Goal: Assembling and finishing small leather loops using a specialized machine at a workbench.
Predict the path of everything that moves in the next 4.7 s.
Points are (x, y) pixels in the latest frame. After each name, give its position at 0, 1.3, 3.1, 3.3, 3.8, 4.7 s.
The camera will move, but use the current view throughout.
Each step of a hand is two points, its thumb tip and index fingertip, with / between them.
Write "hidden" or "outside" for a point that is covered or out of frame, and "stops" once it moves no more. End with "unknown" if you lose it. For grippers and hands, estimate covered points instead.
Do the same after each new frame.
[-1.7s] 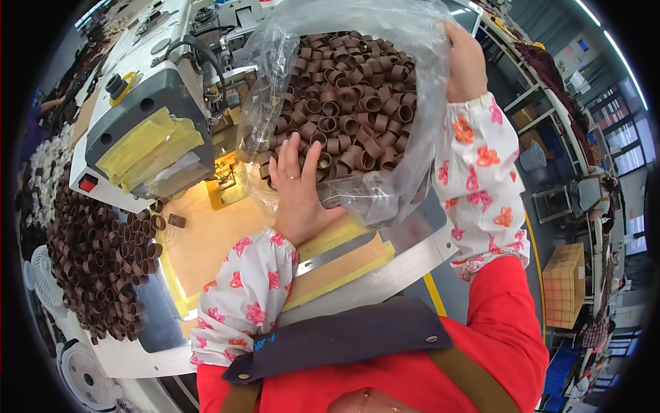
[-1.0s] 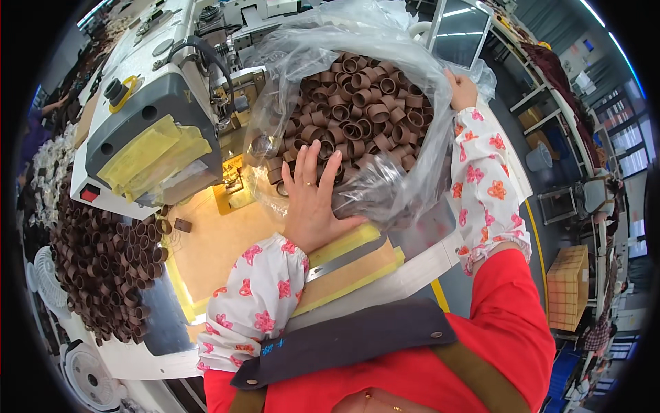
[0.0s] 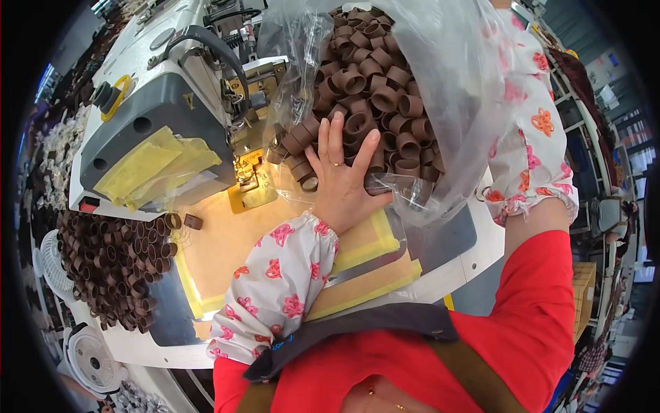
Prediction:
clear plastic bag of brown leather loops: (382, 103) (382, 101) (373, 140) stops
small brown leather loop: hidden hidden (271, 183) (271, 183) (251, 193) (257, 196)
left hand: (390, 196)/(382, 134) (381, 192)/(369, 136) (278, 239)/(273, 212) (221, 219)/(217, 199) (239, 201)/(237, 191) (255, 207)/(249, 198)
right hand: outside (484, 56)/(493, 32) (399, 164)/(391, 140) (282, 196)/(281, 188) (259, 194)/(258, 188) (263, 204)/(263, 188)

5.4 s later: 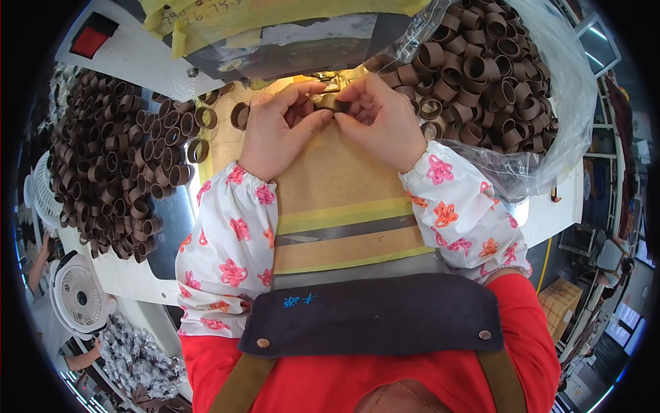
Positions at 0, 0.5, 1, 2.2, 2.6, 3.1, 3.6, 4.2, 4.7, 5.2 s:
small brown leather loop: (330, 103) (328, 94) (327, 89) (324, 87) (328, 113) (322, 108) (326, 103) (326, 90) stops
left hand: (327, 114)/(321, 99) (326, 99)/(311, 88) (322, 92)/(308, 88) (323, 90)/(306, 92) (327, 120)/(308, 109) (316, 94)/(322, 95) (317, 111)/(318, 90) (320, 96)/(309, 90) (314, 90)/(296, 103) (317, 89)/(299, 93)
right hand: (340, 116)/(345, 103) (342, 99)/(345, 95) (344, 88)/(346, 86) (338, 85)/(344, 82) (343, 115)/(348, 112) (335, 134)/(328, 130) (332, 118)/(328, 104) (343, 92)/(345, 88) (343, 87)/(348, 84) (344, 87)/(347, 85)

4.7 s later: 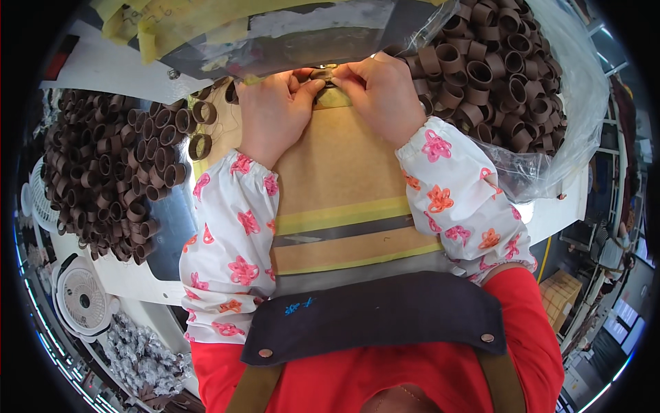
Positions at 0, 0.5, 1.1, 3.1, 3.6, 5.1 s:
small brown leather loop: (325, 78) (325, 80) (325, 79) (220, 127) stops
small brown leather loop: hidden hidden hidden (328, 87) (325, 80) (320, 76)
left hand: (314, 82)/(294, 96) (317, 81)/(298, 85) (318, 82)/(302, 79) (323, 98)/(315, 87) (320, 83)/(306, 76) (321, 83)/(303, 77)
right hand: (345, 79)/(350, 75) (346, 79)/(349, 76) (340, 78)/(346, 75) (344, 95)/(341, 83) (343, 79)/(347, 76) (337, 78)/(345, 74)

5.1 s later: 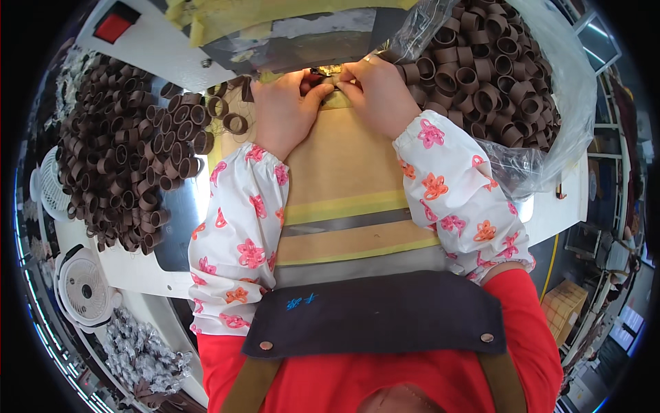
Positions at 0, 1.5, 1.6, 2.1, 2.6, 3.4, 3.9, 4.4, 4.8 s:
small brown leather loop: (327, 82) (332, 84) (333, 83) (331, 85) (332, 84) (255, 108) stops
small brown leather loop: hidden hidden hidden hidden hidden hidden (387, 74) (335, 98) (339, 95)
left hand: (327, 87)/(312, 82) (323, 89)/(313, 81) (324, 88)/(313, 81) (327, 86)/(317, 84) (323, 86)/(315, 81) (247, 125)/(240, 133) (325, 95)/(315, 69) (323, 99)/(323, 88) (325, 105)/(325, 95)
right hand: (343, 83)/(350, 79) (353, 86)/(355, 85) (353, 84)/(354, 82) (352, 84)/(353, 82) (347, 81)/(348, 81) (341, 111)/(349, 103) (390, 75)/(393, 64) (350, 92)/(352, 83) (352, 93)/(353, 83)

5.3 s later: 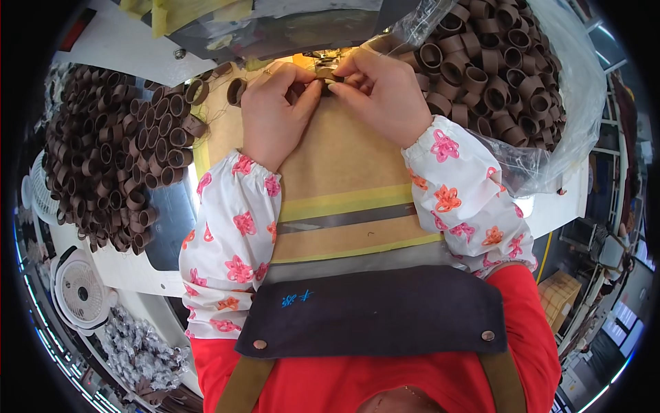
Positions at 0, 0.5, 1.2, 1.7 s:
left hand: (317, 83)/(307, 83) (327, 75)/(311, 68) (327, 71)/(310, 66) (323, 71)/(307, 64)
right hand: (337, 87)/(343, 74) (342, 74)/(342, 69) (341, 67)/(348, 63) (338, 67)/(342, 62)

